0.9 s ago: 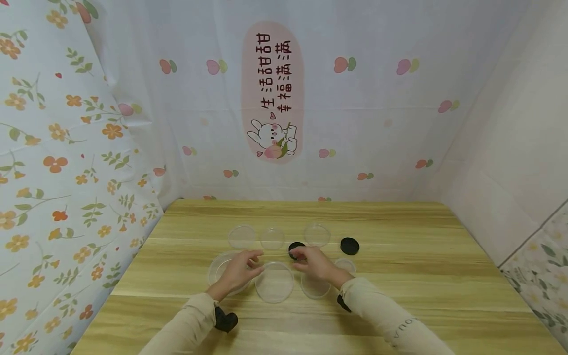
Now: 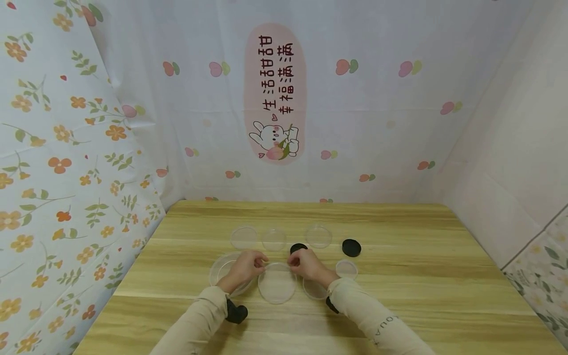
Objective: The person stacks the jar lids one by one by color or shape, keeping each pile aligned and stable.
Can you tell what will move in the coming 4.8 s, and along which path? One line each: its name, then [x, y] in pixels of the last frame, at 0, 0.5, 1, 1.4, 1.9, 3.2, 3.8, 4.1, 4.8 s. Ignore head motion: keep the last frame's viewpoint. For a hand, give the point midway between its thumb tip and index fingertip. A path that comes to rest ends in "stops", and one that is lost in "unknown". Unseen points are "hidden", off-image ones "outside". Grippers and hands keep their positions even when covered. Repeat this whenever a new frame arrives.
large clear plastic lid: [277, 283] [281, 278] [282, 277] [282, 276] [275, 268] [233, 268] [233, 272] stops
left hand: [269, 267] [271, 264] [271, 264] [272, 263] [262, 257] [220, 256] [221, 264] stops
right hand: [293, 268] [295, 264] [299, 266] [299, 265] [292, 256] [252, 254] [251, 259] [253, 260] [256, 260]

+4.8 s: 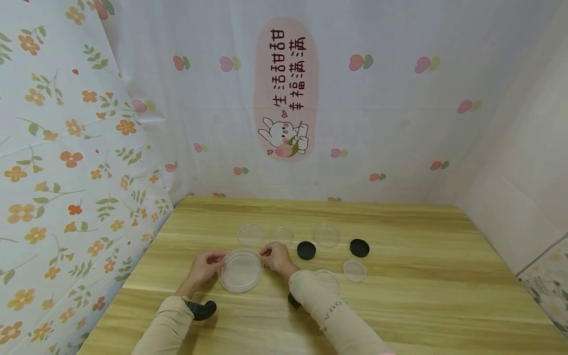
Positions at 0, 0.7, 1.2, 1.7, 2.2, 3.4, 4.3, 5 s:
medium clear plastic lid: [326, 235] [326, 235] [326, 235] [326, 235] [326, 235] [324, 234] [316, 229] [292, 240]
left hand: [227, 261] [232, 254] [261, 234] [300, 224] [316, 226] [315, 230] [307, 223] [281, 234]
right hand: [263, 258] [271, 255] [298, 239] [325, 228] [343, 225] [340, 229] [329, 224] [306, 233]

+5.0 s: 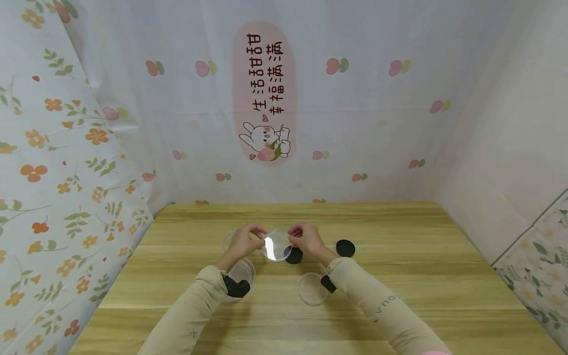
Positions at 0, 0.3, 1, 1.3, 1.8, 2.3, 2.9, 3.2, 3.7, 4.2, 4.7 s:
medium clear plastic lid: [277, 245] [263, 252] [236, 268] [231, 273] stops
left hand: [266, 239] [253, 247] [225, 260] [220, 267] [221, 272] [221, 272] [221, 271] [219, 267] [221, 251] [226, 240] [224, 244]
right hand: [292, 237] [278, 245] [252, 258] [247, 263] [246, 268] [245, 268] [245, 267] [246, 265] [253, 247] [252, 238] [248, 237]

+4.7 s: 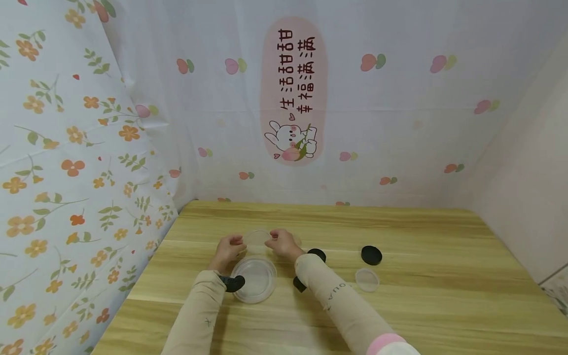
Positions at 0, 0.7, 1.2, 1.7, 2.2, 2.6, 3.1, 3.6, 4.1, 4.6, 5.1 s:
medium clear plastic lid: [257, 243] [253, 243] [252, 242] [253, 237] [256, 236] [254, 244] [254, 259] [252, 272] stops
left hand: [246, 243] [245, 244] [244, 245] [242, 236] [244, 235] [242, 240] [241, 256] [240, 267] stops

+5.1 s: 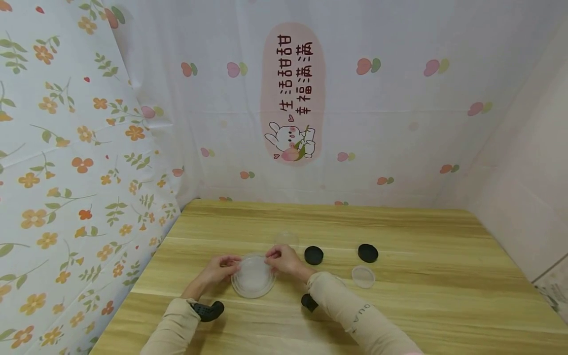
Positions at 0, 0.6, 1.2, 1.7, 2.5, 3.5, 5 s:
small clear plastic lid: [287, 239] [287, 239] [287, 239] [287, 239] [287, 238] [275, 238] [254, 266]
left hand: [242, 265] [258, 241] [279, 234] [281, 238] [281, 236] [267, 238] [247, 265]
right hand: [268, 261] [295, 242] [302, 231] [301, 236] [298, 234] [286, 238] [266, 263]

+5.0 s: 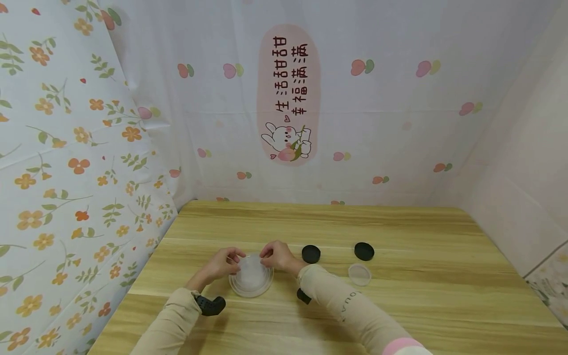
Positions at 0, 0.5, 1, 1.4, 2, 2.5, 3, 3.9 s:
clear plastic lid with whitish rim: [330, 290] [330, 290] [330, 290] [330, 290] [330, 290] [325, 289] [313, 284] [312, 283]
left hand: [244, 264] [245, 262] [258, 251] [285, 257] [320, 280] [317, 280] [307, 276] [306, 273]
right hand: [264, 262] [264, 261] [285, 257] [316, 259] [339, 272] [333, 275] [324, 272] [324, 275]

